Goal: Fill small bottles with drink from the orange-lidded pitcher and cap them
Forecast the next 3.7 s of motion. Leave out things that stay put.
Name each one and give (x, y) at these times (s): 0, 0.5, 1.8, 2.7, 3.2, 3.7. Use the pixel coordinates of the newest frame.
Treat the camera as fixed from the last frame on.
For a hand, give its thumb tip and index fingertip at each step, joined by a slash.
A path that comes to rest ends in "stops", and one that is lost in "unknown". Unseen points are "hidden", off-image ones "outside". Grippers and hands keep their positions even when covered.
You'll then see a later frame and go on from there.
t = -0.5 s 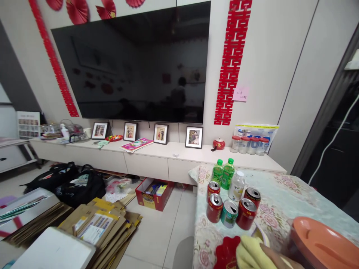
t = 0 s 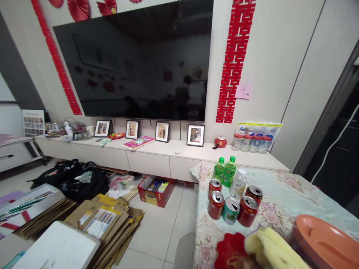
white bottle cap: hidden hidden (256, 267) (255, 262) (249, 260) hidden

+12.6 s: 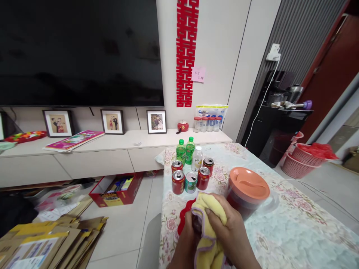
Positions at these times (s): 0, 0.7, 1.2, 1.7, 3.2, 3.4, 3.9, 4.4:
small clear bottle of dark drink: (197, 223) (200, 225) (203, 228) (200, 226) (203, 229) stops
yellow cloth with purple trim: (209, 228) (214, 250) (218, 242) (215, 259) (216, 254) (217, 251) (214, 261) (211, 255)
left hand: (204, 214)/(201, 210) (214, 234)/(196, 204) (213, 238)/(200, 205) (211, 235)/(200, 208) (214, 237)/(203, 208) (212, 240)/(200, 207) (210, 232)/(197, 205) (204, 241)/(195, 209)
right hand: (209, 209)/(204, 198) (218, 244)/(214, 219) (220, 217)/(213, 200) (221, 247)/(216, 221) (218, 232)/(216, 210) (221, 219)/(215, 205) (220, 240)/(218, 220) (214, 226)/(208, 210)

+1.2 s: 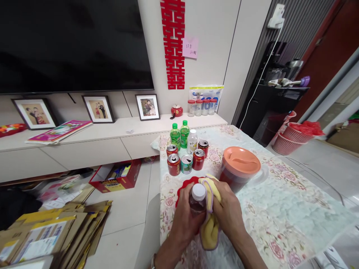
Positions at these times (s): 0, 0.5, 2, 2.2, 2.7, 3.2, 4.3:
yellow cloth with purple trim: (211, 212) (208, 226) (209, 222) (211, 219) (207, 227) (205, 222) (203, 228)
left hand: (207, 209)/(195, 183) (205, 207)/(195, 186) (208, 208)/(197, 186) (206, 211)/(195, 185) (204, 205)/(192, 184) (199, 213)/(190, 187) (199, 215)/(190, 185)
right hand: (214, 192)/(207, 178) (213, 216)/(209, 195) (211, 204)/(210, 186) (214, 194)/(208, 182) (213, 211)/(211, 194) (208, 200)/(203, 187) (204, 199)/(195, 189)

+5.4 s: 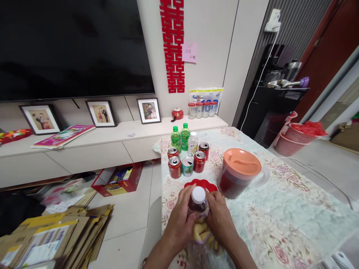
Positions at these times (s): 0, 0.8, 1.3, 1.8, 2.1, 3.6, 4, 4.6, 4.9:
small clear bottle of dark drink: (197, 205) (198, 205) (194, 203) (195, 202) (195, 201) hidden (195, 197) (204, 205) (205, 206)
white bottle cap: (199, 194) (199, 193) (196, 190) (198, 190) (197, 189) hidden (197, 180) (210, 191) (211, 193)
yellow cloth with purple trim: (204, 232) (205, 232) (203, 229) (207, 230) (204, 232) (214, 219) (212, 238) (218, 237) (218, 237)
left hand: (194, 214)/(196, 186) (195, 215)/(194, 188) (197, 208)/(192, 183) (194, 210)/(192, 184) (200, 207)/(195, 183) unknown
right hand: (208, 205)/(199, 193) (209, 206)/(198, 195) (206, 206)/(203, 188) (204, 208)/(196, 199) (208, 209)/(202, 191) (212, 180)/(205, 175) (208, 198)/(205, 187) (203, 194)/(207, 195) (208, 199)/(205, 196)

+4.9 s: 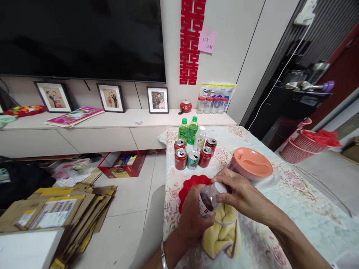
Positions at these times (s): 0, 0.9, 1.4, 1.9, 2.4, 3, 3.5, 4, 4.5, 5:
white bottle cap: (219, 189) (215, 191) (223, 179) (214, 190) (213, 189) (215, 189) (213, 188) (213, 188) (213, 191) (215, 191)
right hand: (215, 194)/(213, 191) (218, 195)/(207, 195) (219, 187)/(211, 176) (214, 195)/(210, 195) (212, 194)/(211, 192) (211, 198)/(217, 193) (211, 194)/(217, 193) (212, 192)/(211, 191) (211, 199)/(204, 189) (211, 196)/(209, 187)

